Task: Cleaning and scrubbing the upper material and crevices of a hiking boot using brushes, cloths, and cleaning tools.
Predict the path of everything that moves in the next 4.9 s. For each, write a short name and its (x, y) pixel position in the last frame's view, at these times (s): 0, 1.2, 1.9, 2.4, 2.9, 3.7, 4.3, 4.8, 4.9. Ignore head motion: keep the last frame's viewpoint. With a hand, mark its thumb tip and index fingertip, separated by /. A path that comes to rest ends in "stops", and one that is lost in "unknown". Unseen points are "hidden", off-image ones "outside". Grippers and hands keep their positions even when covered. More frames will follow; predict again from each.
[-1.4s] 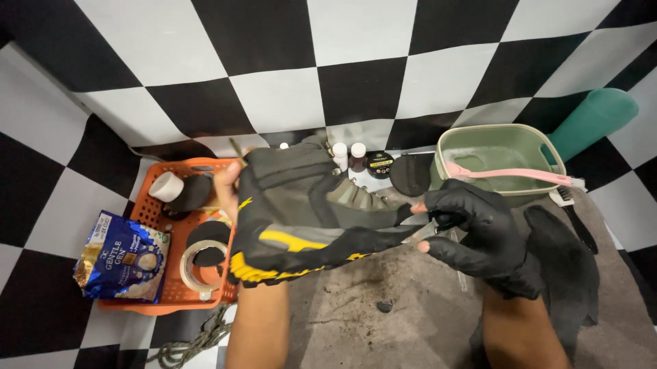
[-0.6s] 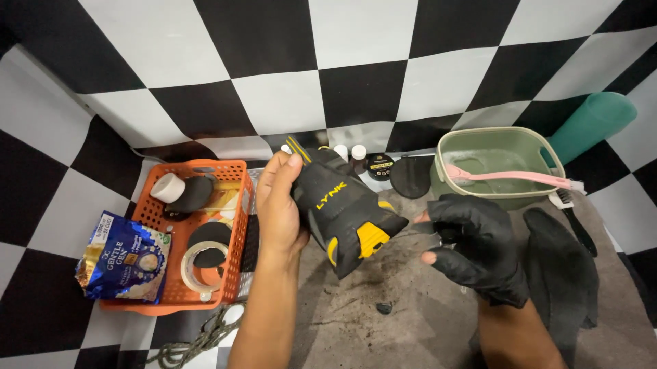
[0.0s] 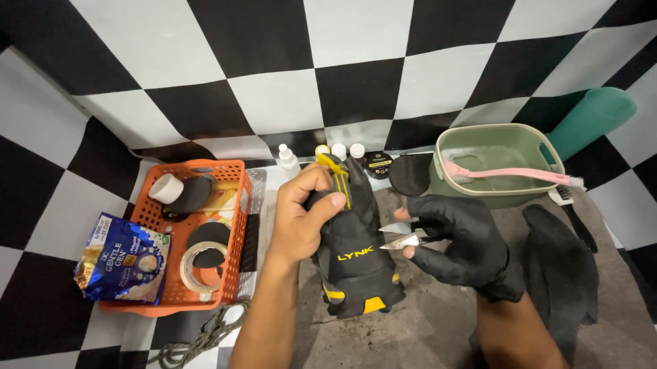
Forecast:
gray, black and yellow hiking boot: (351, 236) (348, 241) (347, 238) (345, 235) (345, 235) (317, 246) (333, 230) (340, 231) (342, 229)
small black thread snips: (411, 235) (385, 246) (384, 248) (382, 244) (384, 244) (400, 193) hidden hidden hidden
left hand: (346, 195)/(325, 210) (328, 197)/(317, 211) (329, 195)/(312, 209) (328, 193)/(310, 207) (330, 192)/(312, 207) (293, 198)/(279, 213) (320, 187)/(300, 208) (335, 185)/(308, 201) (341, 186)/(310, 200)
right hand: (400, 245)/(398, 212) (377, 259)/(381, 229) (374, 262)/(375, 235) (375, 257)/(376, 234) (378, 255)/(382, 234) (388, 199)/(385, 181) (390, 192)/(387, 167) (444, 213)/(450, 212) (439, 219)/(443, 217)

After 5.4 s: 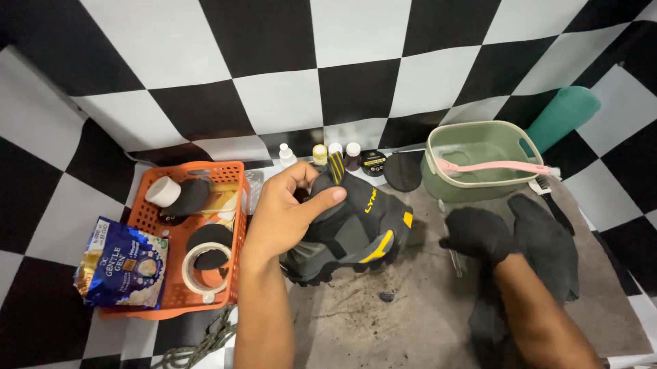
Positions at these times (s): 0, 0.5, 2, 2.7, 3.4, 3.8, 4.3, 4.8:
gray, black and yellow hiking boot: (344, 228) (339, 219) (352, 234) (350, 238) (349, 239) (350, 237) (350, 234) (353, 251)
clear toothbrush: (452, 246) hidden (488, 156) (449, 180) (444, 184) (447, 184) stops
left hand: (342, 189)/(319, 199) (323, 182)/(298, 198) (324, 165)/(327, 186) (388, 191)/(367, 201) (376, 237)/(370, 199) (375, 236)/(361, 200) (366, 198)/(365, 184) (350, 285)/(340, 206)
right hand: (439, 240)/(452, 233) (485, 206)/(477, 196) (509, 177)/(497, 178) (466, 196)/(461, 192) (461, 198)/(455, 194) (464, 196)/(457, 191) stops

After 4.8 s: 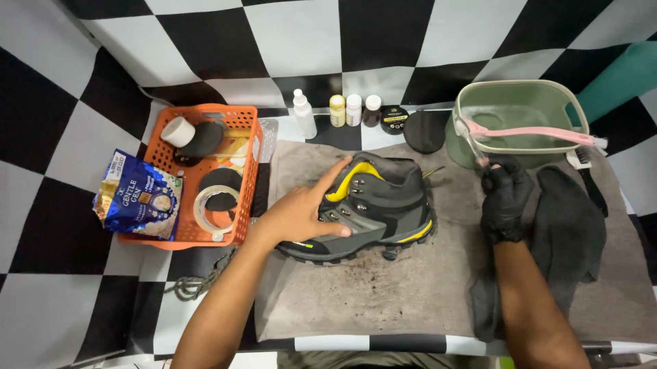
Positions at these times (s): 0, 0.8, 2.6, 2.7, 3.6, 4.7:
gray, black and yellow hiking boot: (361, 210) (375, 219) (367, 224) (367, 224) (383, 219) (375, 212)
clear toothbrush: (474, 147) (477, 147) (475, 149) (474, 150) (479, 141) (420, 227)
left hand: (351, 240)/(350, 161) (380, 250)/(378, 181) unknown
right hand: (494, 164)/(484, 160) (494, 164)/(490, 159) (494, 164)/(487, 159) (493, 165)/(487, 160) (498, 160)/(492, 157) (443, 250)/(440, 232)

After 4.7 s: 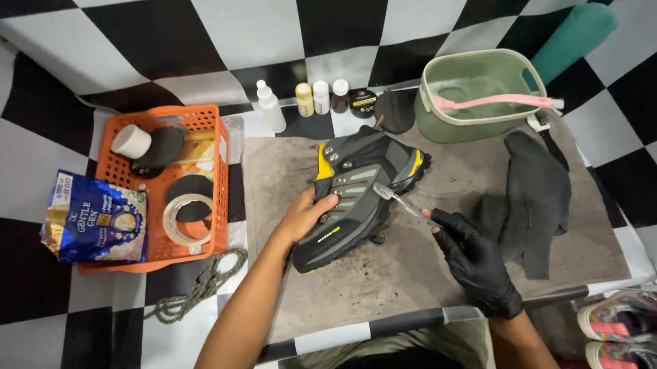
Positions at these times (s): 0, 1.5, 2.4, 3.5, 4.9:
clear toothbrush: (407, 206) (399, 230) (410, 210) (403, 220) (418, 207)
right hand: (431, 225)/(426, 208) (428, 241)/(422, 222) (422, 239)/(423, 221) (429, 224)/(428, 208) (440, 238)/(436, 221)

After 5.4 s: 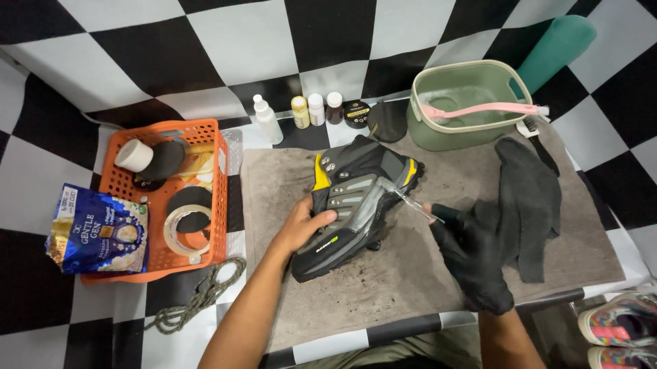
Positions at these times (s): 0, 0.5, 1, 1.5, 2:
clear toothbrush: (409, 200) (405, 197) (427, 189) (446, 157) (462, 129)
right hand: (420, 226)/(423, 216) (410, 234)/(410, 228) (445, 198)/(443, 190) (463, 101)/(466, 113) (486, 132)/(480, 144)

